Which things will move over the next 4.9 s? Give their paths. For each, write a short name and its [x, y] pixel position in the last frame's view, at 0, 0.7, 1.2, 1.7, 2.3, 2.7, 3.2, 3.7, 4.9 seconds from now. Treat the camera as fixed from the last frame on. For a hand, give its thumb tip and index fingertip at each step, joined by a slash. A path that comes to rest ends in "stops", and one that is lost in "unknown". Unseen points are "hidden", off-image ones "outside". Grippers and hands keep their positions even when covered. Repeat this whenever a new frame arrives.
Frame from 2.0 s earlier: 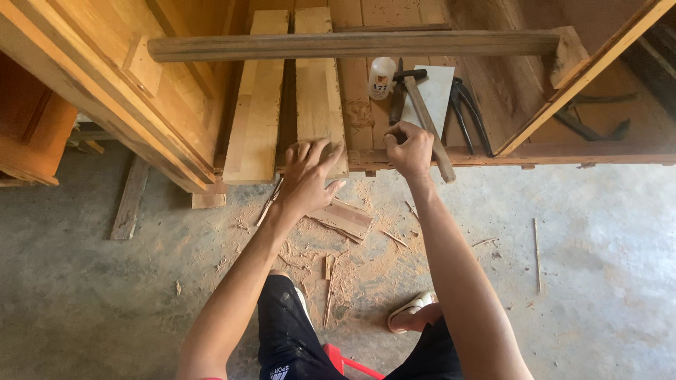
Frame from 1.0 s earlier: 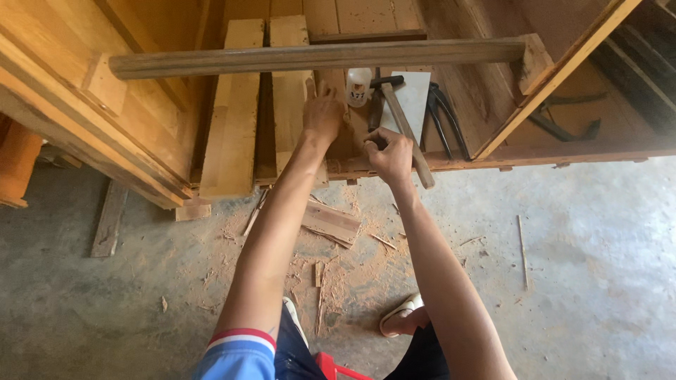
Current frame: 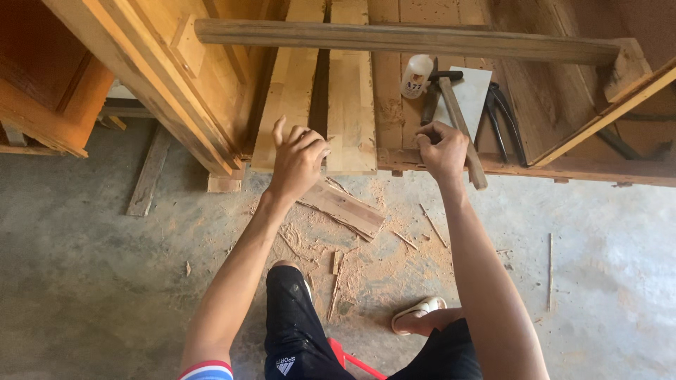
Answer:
white glue bottle: [416, 77] [416, 77] [416, 77] [416, 77] [416, 77] [416, 77] [416, 77] [416, 77] [426, 166]
left hand: [326, 148]/[328, 150] [310, 168]/[334, 153] [313, 169]/[332, 135] [319, 172]/[340, 141] [314, 175]/[332, 130] [385, 189]/[376, 144] [372, 183]/[356, 134] [375, 175]/[362, 131] [361, 164]/[345, 159]
right hand: [420, 137]/[415, 132] [421, 138]/[416, 132] [422, 138]/[416, 132] [422, 139]/[416, 132] [414, 124]/[422, 107] [409, 107]/[427, 82] [410, 100]/[444, 72] [392, 88]/[438, 67] [426, 167]/[426, 154]

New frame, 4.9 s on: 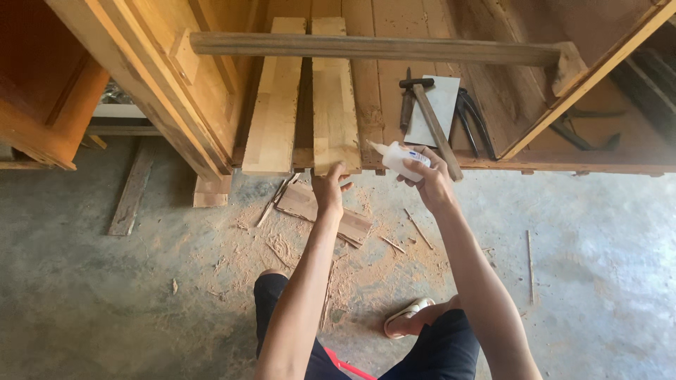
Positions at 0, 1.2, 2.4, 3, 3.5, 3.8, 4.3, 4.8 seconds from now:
white glue bottle: [405, 160] [398, 151] [373, 144] [357, 144] [368, 136] [400, 114] [400, 120] [397, 114]
left hand: [345, 163]/[330, 160] [346, 160]/[328, 156] [347, 160]/[327, 156] [349, 164]/[326, 157] [346, 162]/[322, 163] [344, 163]/[338, 171] [341, 160]/[332, 161] [338, 157]/[326, 156]
right hand: [404, 161]/[404, 150] [398, 142]/[401, 142] [374, 136]/[376, 137] [353, 137]/[361, 136] [368, 128]/[372, 129] [390, 118]/[411, 102] [391, 124]/[414, 99] [387, 123]/[405, 100]

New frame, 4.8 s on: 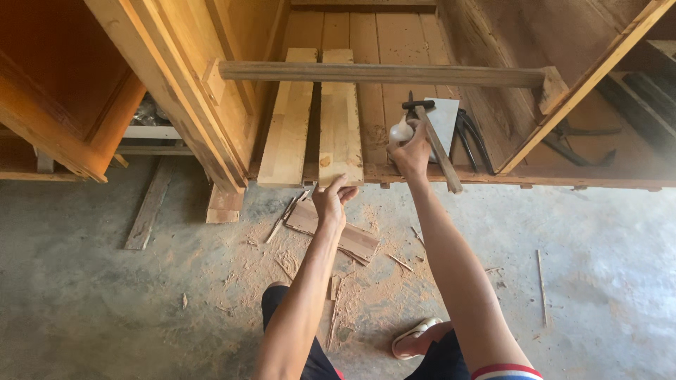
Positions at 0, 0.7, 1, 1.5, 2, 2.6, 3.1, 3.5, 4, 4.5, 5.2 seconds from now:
light wooden plank: [339, 115] [350, 161] [363, 183] [387, 270] [330, 270] [337, 175] [353, 125] stops
left hand: [346, 175]/[335, 174] [365, 269]/[354, 247] [407, 300]/[390, 275] [253, 313]/[295, 303] [243, 372]/[253, 347] [310, 278]/[297, 246] [347, 199]/[327, 183] [347, 199]/[328, 184] [347, 193]/[322, 176] [371, 140]/[376, 136] [374, 138]/[378, 136]
right hand: [392, 143]/[409, 122] [386, 179]/[370, 180] [382, 193]/[376, 188] [411, 246]/[413, 255] [320, 239]/[322, 224] [408, 143]/[422, 117] [395, 137]/[419, 120] [394, 136]/[419, 120] [399, 135]/[423, 121] [395, 139]/[417, 126] [398, 138]/[422, 126]

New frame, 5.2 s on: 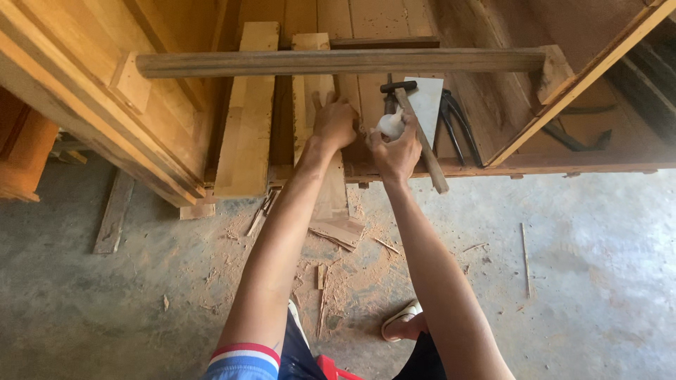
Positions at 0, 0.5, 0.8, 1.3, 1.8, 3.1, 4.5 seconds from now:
left hand: [348, 129]/[353, 126] [365, 125]/[364, 127] [350, 128]/[350, 128] [342, 166]/[336, 163] [337, 172]/[341, 167] [348, 138]/[351, 129] [340, 163]/[337, 163]

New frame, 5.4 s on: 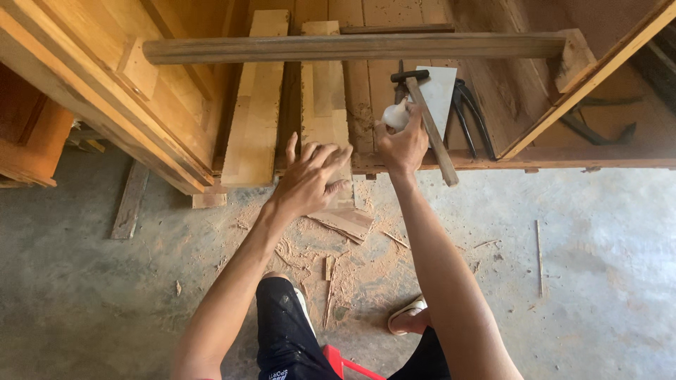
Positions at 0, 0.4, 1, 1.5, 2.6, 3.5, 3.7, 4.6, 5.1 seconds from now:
white glue bottle: [396, 118] [396, 118] [396, 118] [395, 119] [397, 115] [384, 72] [375, 76] stops
left hand: [349, 179]/[346, 154] [346, 179]/[344, 156] [358, 183]/[350, 153] [347, 184]/[334, 156] [318, 167]/[297, 138] [312, 174]/[298, 128] [310, 162]/[297, 130] [294, 155]/[293, 138] [293, 154]/[293, 137]
right hand: [379, 124]/[405, 107] [378, 125]/[404, 106] [379, 124]/[405, 107] [379, 124]/[404, 107] [380, 115]/[407, 100] [376, 78]/[404, 61] [381, 105]/[377, 95] [364, 117]/[364, 108] [362, 111]/[358, 110]

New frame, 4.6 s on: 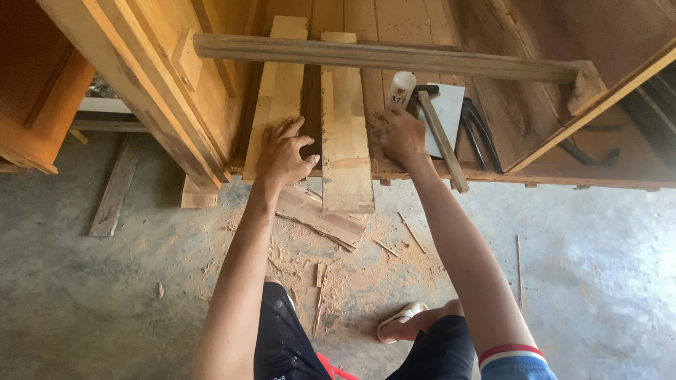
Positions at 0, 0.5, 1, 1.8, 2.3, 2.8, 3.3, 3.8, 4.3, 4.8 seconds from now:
left hand: [316, 159]/[315, 143] [315, 159]/[314, 142] [315, 158]/[314, 142] [315, 157]/[315, 141] [317, 156]/[316, 143] [331, 156]/[318, 146] [319, 158]/[318, 145] [321, 152]/[318, 145] [324, 151]/[318, 145] [336, 155]/[316, 148]
right hand: [383, 128]/[383, 119] [378, 122]/[374, 120] [363, 128]/[360, 124] [329, 155]/[329, 156] [333, 153]/[331, 153] [349, 162]/[341, 155] [341, 173]/[324, 156] [344, 175]/[324, 151] [360, 154]/[341, 128] [378, 102]/[423, 76]

